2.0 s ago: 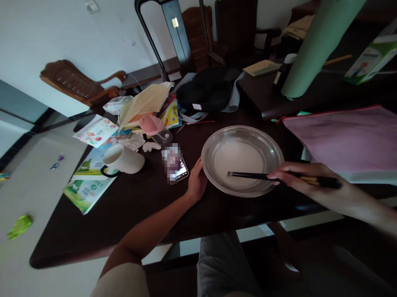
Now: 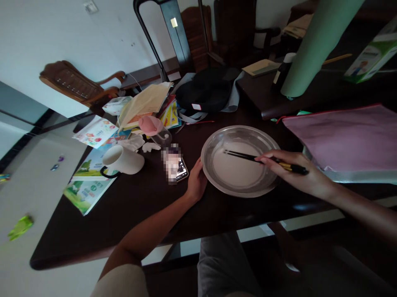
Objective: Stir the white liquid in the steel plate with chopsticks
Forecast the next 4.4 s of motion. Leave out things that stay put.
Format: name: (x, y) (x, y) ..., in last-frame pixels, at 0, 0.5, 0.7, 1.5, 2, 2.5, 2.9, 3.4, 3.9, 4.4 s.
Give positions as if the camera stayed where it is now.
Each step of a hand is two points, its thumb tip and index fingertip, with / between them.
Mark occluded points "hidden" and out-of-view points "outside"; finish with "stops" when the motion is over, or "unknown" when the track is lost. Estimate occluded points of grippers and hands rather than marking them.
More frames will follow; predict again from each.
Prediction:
pair of black chopsticks with gold bands: (264, 161) (308, 176) (269, 175) (286, 179) (300, 158) (295, 186) (287, 158) (282, 178) (319, 162) (266, 170)
right hand: (261, 163)/(258, 166) (298, 171)/(290, 175) (267, 174)/(262, 178) (279, 175)/(274, 179) (291, 153)/(289, 160) (285, 188)/(277, 185) (279, 156)/(275, 160) (278, 175)/(272, 181) (307, 156)/(300, 163) (263, 170)/(258, 173)

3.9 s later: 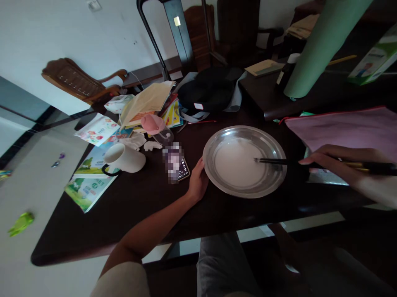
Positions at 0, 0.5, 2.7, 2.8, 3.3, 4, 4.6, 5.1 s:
pair of black chopsticks with gold bands: (322, 164) (268, 171) (323, 168) (320, 177) (275, 159) (269, 171) (311, 179) (288, 157)
right hand: (310, 157)/(302, 165) (265, 171)/(260, 174) (313, 162)/(302, 170) (314, 168)/(305, 175) (269, 159)/(264, 161) (266, 171)/(261, 174) (299, 173)/(294, 180) (280, 155)/(276, 159)

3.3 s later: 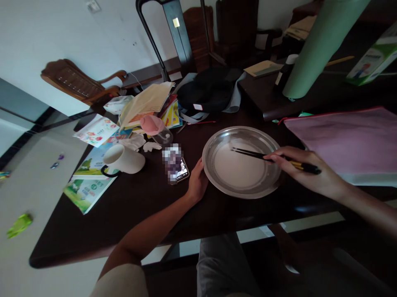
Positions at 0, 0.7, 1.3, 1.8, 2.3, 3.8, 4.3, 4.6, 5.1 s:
pair of black chopsticks with gold bands: (274, 159) (269, 171) (310, 179) (287, 158) hidden (316, 164) (269, 172) (299, 160) (273, 173)
right hand: (268, 160)/(264, 161) (265, 171)/(260, 174) (298, 173)/(293, 180) (279, 155)/(275, 159) unknown

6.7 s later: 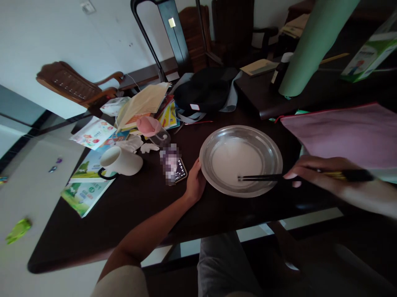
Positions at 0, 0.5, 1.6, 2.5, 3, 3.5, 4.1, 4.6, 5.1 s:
pair of black chopsticks with gold bands: (300, 177) (281, 155) hidden (318, 167) (266, 162) (315, 177) (303, 161) (264, 166) (312, 174)
right hand: (291, 170)/(287, 180) (276, 152)/(271, 157) unknown

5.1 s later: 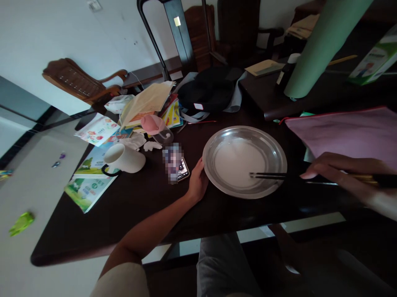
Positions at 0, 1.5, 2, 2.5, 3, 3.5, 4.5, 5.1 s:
pair of black chopsticks with gold bands: (319, 177) (304, 162) (271, 173) (275, 167) (278, 162) (287, 180) (272, 168) (316, 180)
right hand: (309, 168)/(302, 178) (294, 158)/(288, 161) (270, 174)/(265, 176) unknown

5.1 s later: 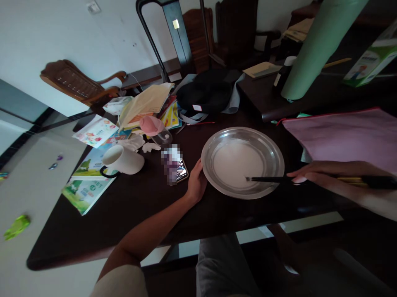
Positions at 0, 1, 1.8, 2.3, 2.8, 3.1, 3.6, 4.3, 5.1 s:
pair of black chopsticks with gold bands: (312, 180) (310, 176) (284, 167) (270, 162) (311, 178) (267, 164) (303, 179) (319, 165) (315, 165)
right hand: (306, 178)/(293, 177) (298, 172)/(287, 174) unknown

